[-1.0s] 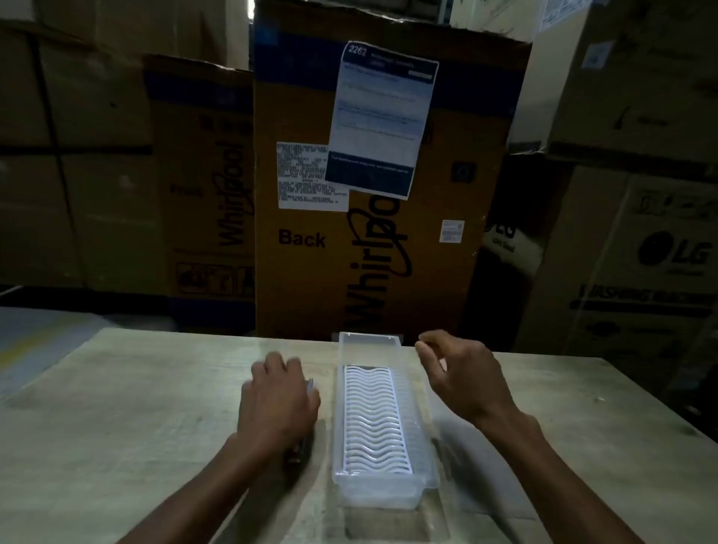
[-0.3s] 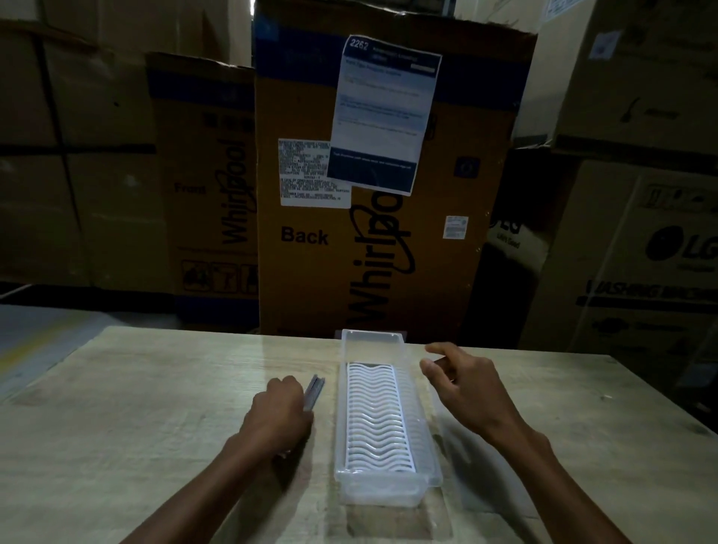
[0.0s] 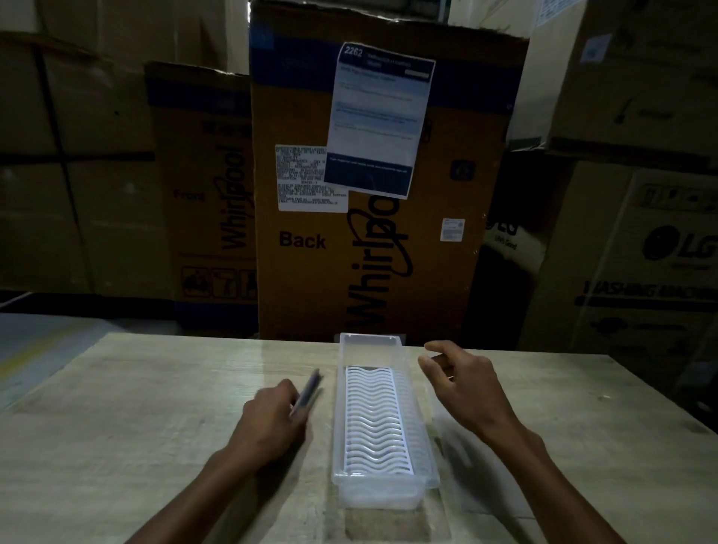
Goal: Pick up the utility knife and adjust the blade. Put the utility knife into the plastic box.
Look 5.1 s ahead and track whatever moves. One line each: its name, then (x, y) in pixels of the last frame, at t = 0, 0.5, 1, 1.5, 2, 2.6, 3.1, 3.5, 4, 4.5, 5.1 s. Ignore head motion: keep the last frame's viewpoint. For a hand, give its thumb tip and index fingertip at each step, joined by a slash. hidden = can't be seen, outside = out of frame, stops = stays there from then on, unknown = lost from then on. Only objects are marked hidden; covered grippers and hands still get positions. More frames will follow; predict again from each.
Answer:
gray utility knife: (297, 409) (340, 318) (363, 319) (375, 331) (390, 326) (405, 316) (405, 314) (380, 322) (356, 331) (336, 311) (360, 335)
left hand: (309, 401)/(301, 396) (348, 300)/(351, 309) (361, 322)/(371, 320) (376, 322)/(388, 330) (378, 314)/(410, 326) (385, 324)/(418, 347) (384, 323)/(419, 345) (364, 310)/(402, 334) (354, 318)/(378, 316) (347, 309)/(358, 304) (351, 307)/(367, 318)
right hand: (421, 356)/(426, 339) (347, 339)/(344, 306) (368, 336)/(363, 310) (379, 342)/(379, 294) (392, 331)/(400, 284) (411, 318)/(418, 270) (409, 316)/(416, 270) (384, 334)/(393, 276) (381, 327)/(384, 294) (354, 356)/(351, 326) (362, 363)/(365, 337)

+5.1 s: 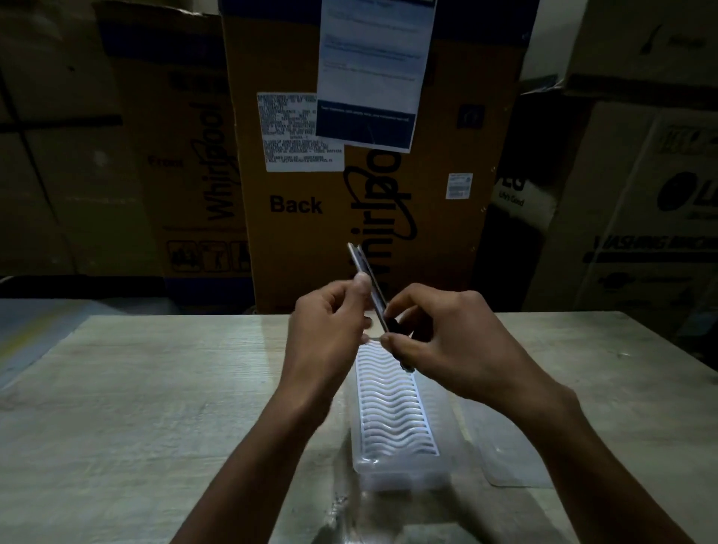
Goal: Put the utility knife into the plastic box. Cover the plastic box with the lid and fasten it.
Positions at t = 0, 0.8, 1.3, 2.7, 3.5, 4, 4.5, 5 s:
gray utility knife: (380, 307) (386, 383) (384, 397) (384, 397) (384, 397) (384, 397) (384, 397) hidden
translucent plastic lid: (494, 406) (494, 406) (494, 406) (394, 380) stops
left hand: (364, 275)/(382, 286) (365, 309)/(327, 259) (371, 320)/(339, 273) (361, 347)/(348, 324) (360, 352)/(347, 320) (367, 340)/(355, 306) (367, 330)/(355, 305) (389, 370)/(368, 345)
right hand: (380, 338)/(381, 308) (376, 395)/(378, 372) (446, 363)/(464, 343) (389, 342)/(406, 320) (374, 330)/(398, 304) (374, 332)/(397, 306) (374, 332)/(397, 304) (381, 329)/(398, 311)

